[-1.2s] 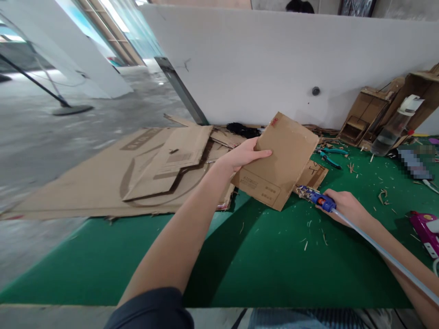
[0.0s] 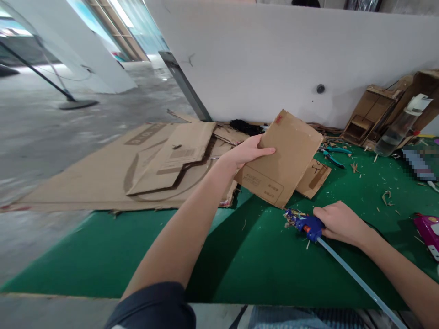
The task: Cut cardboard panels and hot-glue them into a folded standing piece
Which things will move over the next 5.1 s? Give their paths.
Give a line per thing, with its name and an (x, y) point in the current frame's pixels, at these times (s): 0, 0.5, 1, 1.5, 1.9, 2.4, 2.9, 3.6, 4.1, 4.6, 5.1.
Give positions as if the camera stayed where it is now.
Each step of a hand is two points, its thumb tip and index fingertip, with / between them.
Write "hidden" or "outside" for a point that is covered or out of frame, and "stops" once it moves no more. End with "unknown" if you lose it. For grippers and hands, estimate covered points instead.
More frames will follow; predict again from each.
blue hot glue gun: (310, 225) (312, 219) (308, 227) (311, 222) (309, 227) (315, 218) (322, 210) (324, 205) (329, 200) (333, 197) (337, 192)
right hand: (318, 227)/(320, 221) (317, 220)/(321, 216) (317, 229)/(317, 222) (319, 224)/(320, 217) (318, 229)/(318, 221) (318, 217)/(320, 212) (324, 211)/(330, 209) (328, 207)/(327, 202) (333, 202)/(335, 203) (335, 201)/(332, 193) (337, 196)/(342, 195)

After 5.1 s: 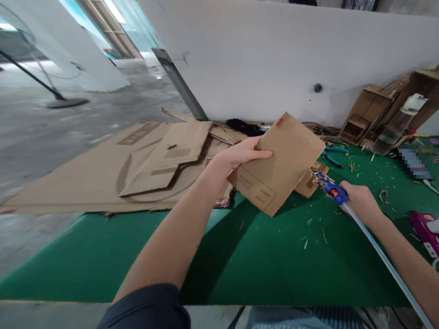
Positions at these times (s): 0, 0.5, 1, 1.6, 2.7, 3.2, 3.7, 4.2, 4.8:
blue hot glue gun: (335, 191) (336, 194) (341, 189) (349, 184) (352, 185) (352, 185) (351, 188) (348, 190) (345, 190)
right hand: (335, 195)/(339, 195) (334, 198)/(332, 190) (338, 193)/(343, 192) (341, 187)/(345, 178) (341, 187)/(346, 177) (343, 188)/(347, 182) (343, 191)/(348, 189) (344, 192)/(348, 192) (342, 192)/(341, 182)

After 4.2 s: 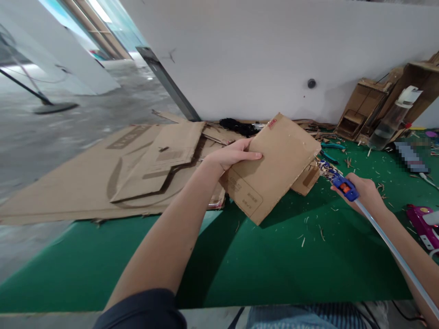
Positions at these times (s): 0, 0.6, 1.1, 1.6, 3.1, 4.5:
cardboard panel with red stamp: (270, 168) (270, 168) (270, 166) (270, 166) (251, 112) (254, 110)
blue hot glue gun: (344, 186) (342, 187) (340, 189) (338, 191) (362, 183) (362, 183)
left hand: (263, 158)/(269, 145) (263, 157)/(268, 145) (262, 157)/(268, 146) (262, 157)/(269, 146) (244, 117)/(240, 107) (245, 114)/(241, 103)
right hand: (340, 188)/(345, 188) (339, 188)/(337, 178) (336, 191)/(339, 188) (334, 194)/(337, 191) (342, 176)/(339, 169) (319, 160)/(322, 171)

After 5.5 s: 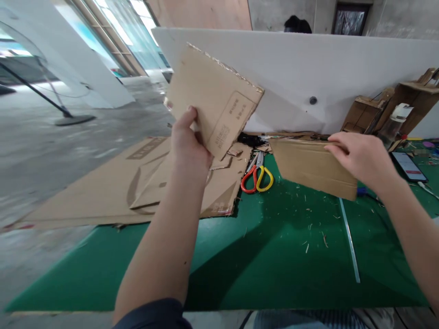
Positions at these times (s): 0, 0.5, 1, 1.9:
cardboard panel with red stamp: (214, 101) (246, 107) (263, 138) (270, 152)
angled creased cardboard panel: (313, 165) hidden hidden (326, 150)
left hand: (197, 107)/(202, 108) (247, 123)/(235, 112) (263, 149)/(255, 140) (273, 163)/(266, 152)

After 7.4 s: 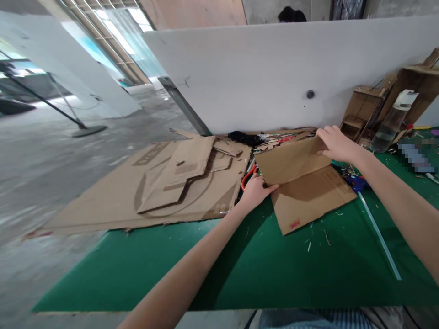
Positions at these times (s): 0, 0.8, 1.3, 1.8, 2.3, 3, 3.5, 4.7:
cardboard panel with red stamp: (310, 198) (311, 199) (311, 198) (311, 198) (311, 199) (309, 198) (311, 199) (307, 189)
blue hot glue gun: (357, 183) (357, 183) (357, 183) (357, 183) (357, 183) (357, 183) (357, 183) (303, 199)
red and yellow scissors: (248, 175) (248, 175) (254, 172) (252, 164) (251, 156) (242, 169) stops
left hand: (278, 186)/(274, 185) (272, 187)/(272, 180) (264, 179)/(261, 177) unknown
right hand: (318, 151)/(317, 140) (318, 152)/(317, 139) (319, 153)/(318, 140) (319, 152)/(319, 140) (320, 152)/(319, 140) (320, 152)/(319, 140) (360, 164)/(353, 144) (312, 201)/(310, 193)

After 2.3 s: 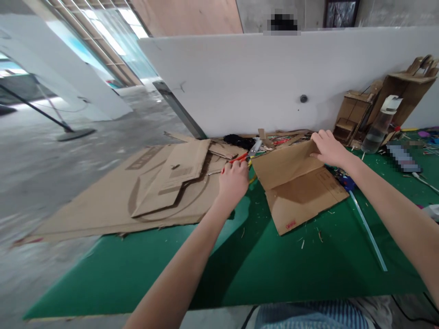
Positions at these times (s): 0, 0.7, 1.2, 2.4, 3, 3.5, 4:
cardboard panel with red stamp: (304, 199) (302, 199) (303, 199) (300, 190) stops
blue hot glue gun: (348, 183) (348, 183) (348, 183) (296, 199) (283, 202) stops
red and yellow scissors: (246, 159) (237, 172) stops
left hand: (245, 174)/(246, 168) (270, 171)/(266, 163) (269, 170)/(267, 160) (266, 169)/(264, 157) stops
right hand: (312, 154)/(311, 143) (312, 154)/(311, 143) (350, 165)/(342, 146) (305, 202)/(303, 194) (289, 204)/(290, 194) stops

